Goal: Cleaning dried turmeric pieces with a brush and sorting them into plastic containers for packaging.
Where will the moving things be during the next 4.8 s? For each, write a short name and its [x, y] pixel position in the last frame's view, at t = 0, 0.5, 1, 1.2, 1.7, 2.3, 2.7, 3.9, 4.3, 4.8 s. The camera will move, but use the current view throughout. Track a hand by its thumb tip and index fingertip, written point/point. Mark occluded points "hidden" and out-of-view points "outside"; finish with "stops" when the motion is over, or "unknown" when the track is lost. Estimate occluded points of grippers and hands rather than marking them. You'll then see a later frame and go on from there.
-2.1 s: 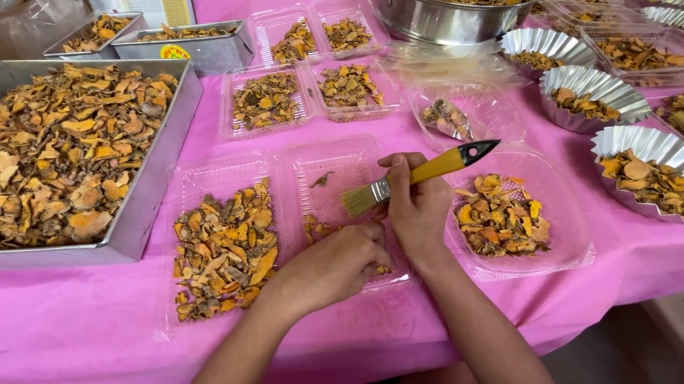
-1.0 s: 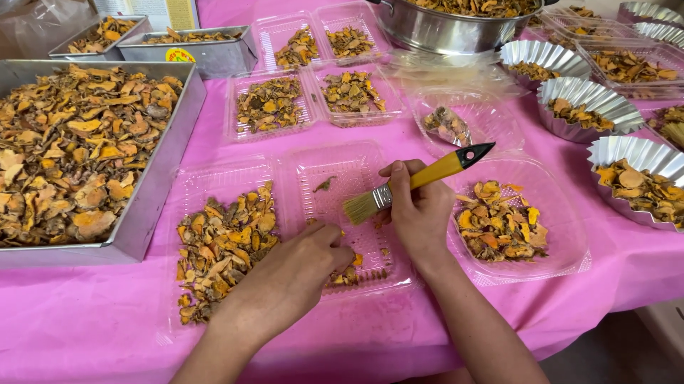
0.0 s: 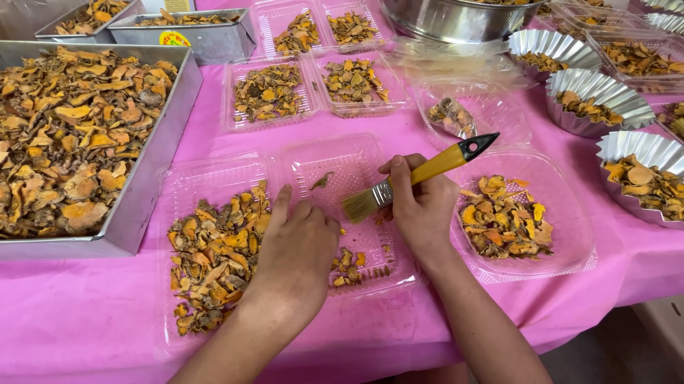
yellow-handled paintbrush: [420, 174] [420, 173] [416, 177] [416, 176] [415, 176] [415, 176] [407, 185] [410, 197] [422, 199] [430, 183]
left hand: [305, 268]/[329, 231] [305, 259]/[327, 236] [303, 254]/[321, 236] [307, 246]/[324, 235] [318, 235]/[330, 237] [298, 241]/[330, 220] [317, 234]/[324, 238] [330, 247]/[332, 250] [327, 230]/[336, 221] [331, 212]/[336, 206]
right hand: [402, 158]/[382, 171] [402, 158]/[382, 172] [394, 164]/[379, 176] [394, 163]/[379, 176] [395, 162]/[378, 176] [392, 164]/[376, 178] [383, 177]/[368, 187] [376, 184]/[387, 211] [385, 183]/[372, 200] [411, 165]/[379, 179]

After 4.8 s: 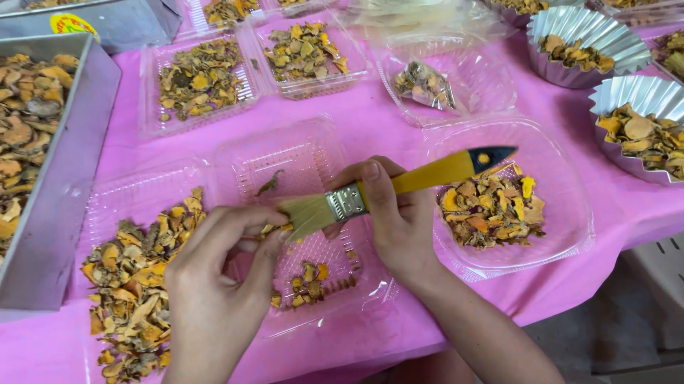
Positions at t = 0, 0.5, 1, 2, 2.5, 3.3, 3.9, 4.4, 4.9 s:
yellow-handled paintbrush: [395, 186] [407, 186] [417, 179] [410, 184] [384, 173] [376, 177] [380, 182] [395, 187] [395, 176]
small dried turmeric piece: [277, 227] [283, 196] [283, 192] hidden hidden hidden hidden hidden hidden
left hand: [280, 233]/[284, 226] [288, 200]/[292, 193] [295, 204]/[292, 184] [309, 188]/[314, 170] [508, 189]/[550, 180] [252, 258]/[256, 218] [247, 229]/[269, 207] [279, 208]/[280, 186] [338, 208]/[340, 186]
right hand: [367, 167]/[333, 185] [392, 161]/[347, 180] [410, 158]/[367, 169] [392, 159]/[354, 183] [372, 146]/[342, 172] [352, 162]/[328, 180] [355, 163]/[332, 178] [374, 162]/[341, 177] [352, 165]/[336, 184]

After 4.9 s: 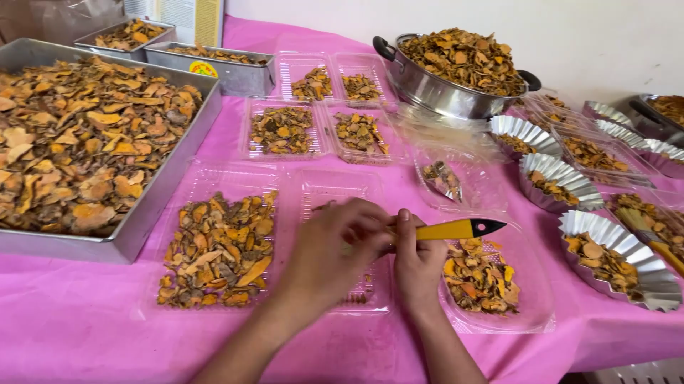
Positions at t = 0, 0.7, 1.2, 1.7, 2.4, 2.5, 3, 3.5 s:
yellow-handled paintbrush: [425, 233] [416, 229] [431, 230] [445, 231] [401, 232] [405, 231] [477, 249] [419, 236]
small dried turmeric piece: hidden hidden [340, 228] [356, 221] hidden hidden hidden hidden
left hand: [389, 240]/[396, 224] [299, 274]/[298, 268] [335, 237]/[340, 230] [351, 233]/[356, 223] [449, 282]/[470, 264] [378, 304]/[382, 282] [309, 313]/[304, 285] [261, 311]/[294, 292]
right hand: [396, 217]/[380, 228] [401, 210]/[375, 223] [421, 210]/[388, 220] [439, 213]/[405, 220] [388, 216]/[370, 238] [390, 214]/[372, 236] [478, 231]/[451, 216] [405, 211]/[411, 205]

